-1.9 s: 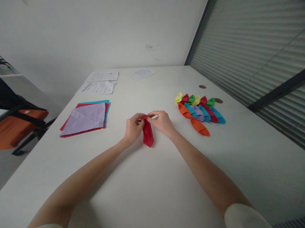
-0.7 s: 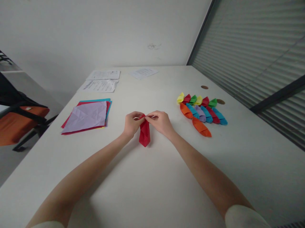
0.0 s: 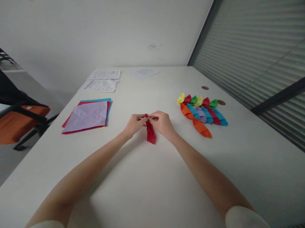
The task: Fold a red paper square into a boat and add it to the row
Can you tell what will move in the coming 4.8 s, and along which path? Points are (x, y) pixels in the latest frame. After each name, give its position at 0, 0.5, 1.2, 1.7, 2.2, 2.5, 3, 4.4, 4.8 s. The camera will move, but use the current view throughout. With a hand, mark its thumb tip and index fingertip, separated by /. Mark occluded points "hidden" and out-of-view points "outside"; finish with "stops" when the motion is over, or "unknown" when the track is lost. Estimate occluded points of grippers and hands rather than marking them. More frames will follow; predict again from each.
red folded paper boat: (150, 129) (146, 130) (147, 129) (144, 130) (146, 127) (148, 127) (152, 123) (155, 123) (156, 122)
left hand: (149, 118)/(152, 120) (145, 117)/(149, 118) (144, 116)/(147, 120) (144, 118)/(146, 116) (142, 116)/(140, 115) (142, 117)/(139, 116) (146, 115)/(142, 111) (147, 123)/(148, 124) (149, 124)/(150, 124)
right hand: (148, 118)/(145, 118) (147, 118)/(145, 117) (148, 118)/(145, 117) (146, 119)/(142, 119) (145, 122)/(141, 116) (147, 119)/(142, 117) (151, 117)/(147, 116) (165, 126)/(161, 125) (164, 125)/(162, 122)

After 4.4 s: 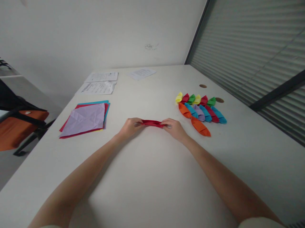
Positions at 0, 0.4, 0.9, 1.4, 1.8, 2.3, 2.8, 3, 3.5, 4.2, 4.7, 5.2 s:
left hand: (145, 124)/(145, 125) (146, 125)/(147, 125) (146, 123)/(145, 123) (147, 125)/(147, 126) (145, 126)/(144, 119) (148, 124)/(147, 122) (145, 123)/(147, 118) (147, 129)/(150, 126) (145, 125)/(147, 126) (143, 126)/(143, 127) stops

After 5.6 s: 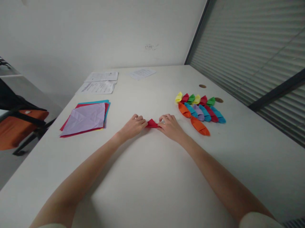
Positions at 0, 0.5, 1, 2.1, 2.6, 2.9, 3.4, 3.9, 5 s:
right hand: (157, 128)/(158, 126) (163, 125)/(159, 126) (163, 125)/(159, 125) (162, 125)/(160, 125) (161, 124)/(159, 125) (161, 125)/(159, 126) (159, 126)/(155, 125) (156, 127)/(155, 127) (159, 121)/(161, 124)

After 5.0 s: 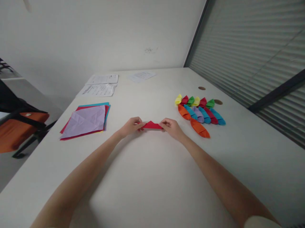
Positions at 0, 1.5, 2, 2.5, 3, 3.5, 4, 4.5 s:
red folded paper boat: (152, 126) (155, 121) (155, 121) (155, 121) (155, 120) (155, 120) (154, 122) (152, 123)
left hand: (147, 123)/(142, 126) (151, 123)/(143, 124) (150, 123)/(142, 123) (151, 122)/(140, 123) (149, 121)/(144, 119) (149, 119)/(145, 116) (149, 127)/(149, 120) (146, 125)/(147, 125)
right hand: (158, 124)/(160, 126) (164, 118)/(165, 121) (165, 117)/(165, 120) (165, 118)/(165, 119) (164, 118)/(164, 121) (163, 118)/(162, 121) (162, 119)/(164, 121) (159, 124)/(156, 124)

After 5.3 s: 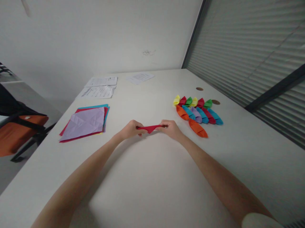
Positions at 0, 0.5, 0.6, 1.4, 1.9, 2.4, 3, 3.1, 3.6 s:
left hand: (148, 131)/(144, 134) (144, 125)/(144, 125) (144, 125)/(144, 125) (152, 137)/(152, 128) (150, 135)/(147, 124) stops
right hand: (154, 128)/(158, 131) (158, 123)/(159, 125) (158, 123)/(159, 125) (160, 128)/(157, 129) (154, 131)/(155, 123) (155, 132)/(156, 122) (158, 134)/(158, 121) (157, 134)/(157, 121) (161, 133)/(160, 123)

